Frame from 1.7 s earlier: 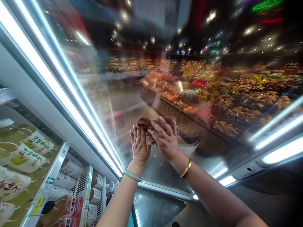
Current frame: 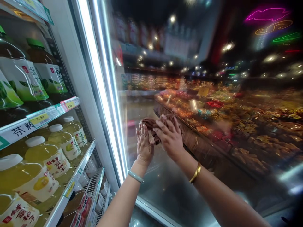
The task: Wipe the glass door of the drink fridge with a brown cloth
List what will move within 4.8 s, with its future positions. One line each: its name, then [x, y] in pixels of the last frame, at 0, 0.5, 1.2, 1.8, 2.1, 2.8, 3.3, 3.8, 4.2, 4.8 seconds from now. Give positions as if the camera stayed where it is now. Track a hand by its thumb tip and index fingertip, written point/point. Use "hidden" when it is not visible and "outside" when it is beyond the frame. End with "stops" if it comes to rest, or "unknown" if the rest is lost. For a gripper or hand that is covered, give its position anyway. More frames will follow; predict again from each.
brown cloth: [159, 127] [175, 133] [197, 128] [263, 157] [272, 148] [245, 134] [269, 133] [278, 122] [234, 109] [218, 67]
left hand: [153, 142]/[145, 126] [168, 142]/[158, 124] [187, 140]/[178, 120] [223, 158]/[215, 129] [244, 165]/[239, 135] [236, 165]/[231, 135] [246, 142]/[244, 116] [243, 126]/[241, 93] [211, 110]/[206, 82] [186, 92]/[178, 67]
right hand: [155, 133]/[152, 128] [170, 138]/[166, 133] [195, 138]/[192, 133] [249, 159]/[250, 154] [258, 157]/[260, 151] [247, 147]/[246, 137] [259, 135]/[258, 127] [256, 121]/[256, 114] [227, 115]/[225, 107] [212, 85]/[207, 77]

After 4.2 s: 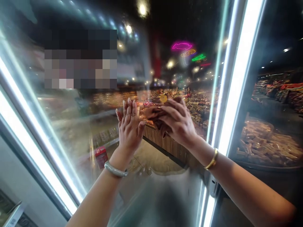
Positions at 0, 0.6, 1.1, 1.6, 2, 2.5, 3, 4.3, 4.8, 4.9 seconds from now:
brown cloth: [160, 115] [138, 89] [107, 94] [84, 108] [82, 117] [133, 133] [186, 133] hidden hidden hidden
glass fridge door: [144, 136] [144, 136] [144, 136] [144, 136] [144, 136] [144, 136] [144, 136] [100, 159] outside hidden
left hand: [144, 120]/[134, 101] [120, 112]/[109, 93] [103, 116]/[94, 97] [80, 124]/[71, 106] [78, 134]/[69, 116] [129, 152]/[118, 129] [185, 156]/[171, 129] outside unknown
right hand: [158, 120]/[154, 115] [139, 102]/[134, 97] [110, 112]/[104, 107] [82, 119]/[78, 116] [72, 134]/[69, 128] [133, 149]/[128, 147] [183, 141]/[180, 140] unknown

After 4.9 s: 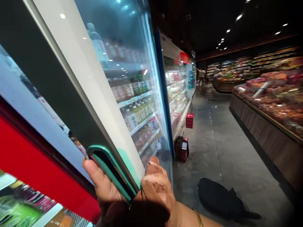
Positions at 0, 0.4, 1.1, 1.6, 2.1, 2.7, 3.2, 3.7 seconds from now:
brown cloth: hidden [105, 163] [96, 137] [108, 128] [115, 122] [123, 116] [125, 120] [140, 116]
glass fridge door: [138, 116] [122, 123] [118, 121] stops

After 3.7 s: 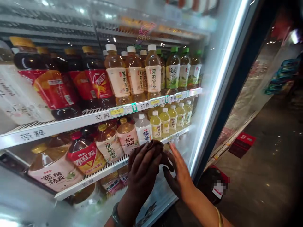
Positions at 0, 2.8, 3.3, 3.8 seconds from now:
left hand: [154, 157]/[159, 153] [206, 148]/[198, 130] [206, 149]/[197, 130] [207, 151]/[199, 135]

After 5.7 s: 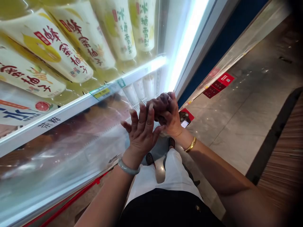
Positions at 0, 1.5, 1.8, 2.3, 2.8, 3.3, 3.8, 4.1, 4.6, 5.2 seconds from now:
brown cloth: [160, 106] [161, 118] [157, 125] [155, 126] [154, 125] [156, 125] [160, 121] [161, 123] [157, 127] [157, 126]
left hand: [159, 127]/[150, 109] [160, 129]/[155, 127] [159, 132]/[153, 130] [158, 133]/[151, 131] [156, 135]/[149, 134] [158, 129]/[153, 129] [156, 131]/[154, 130] [155, 133]/[153, 132] [153, 134]/[149, 133] [152, 135]/[147, 134]
right hand: [155, 115]/[152, 110] [161, 120]/[160, 122] [158, 128]/[156, 129] [155, 129]/[154, 129] [154, 129]/[153, 128] [157, 127]/[156, 126] [160, 125]/[159, 124] [163, 125]/[161, 124] [158, 129]/[156, 129] [158, 128]/[156, 128]

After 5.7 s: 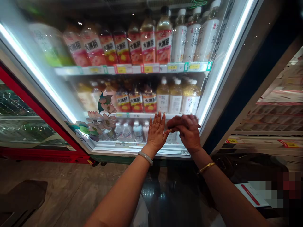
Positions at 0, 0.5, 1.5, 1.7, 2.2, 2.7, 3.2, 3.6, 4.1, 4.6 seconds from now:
brown cloth: [180, 124] [181, 130] [175, 121] [184, 119] [182, 118] [173, 123] [169, 125] [166, 121] [165, 118] [171, 116]
left hand: [170, 129]/[164, 114] [171, 131]/[167, 116] [170, 129]/[162, 115] [168, 127]/[160, 113] [165, 127]/[157, 113] [164, 127]/[156, 112] [161, 125]/[153, 111] [159, 124]/[152, 111] [155, 122]/[149, 110] [155, 122]/[147, 109]
right hand: [180, 128]/[176, 127] [181, 134]/[177, 134] [172, 129]/[168, 127] [185, 123]/[181, 121] [183, 122]/[179, 121] [171, 127]/[168, 128] [163, 131]/[159, 130] [163, 128]/[160, 125] [162, 127]/[159, 122] [169, 125]/[168, 116]

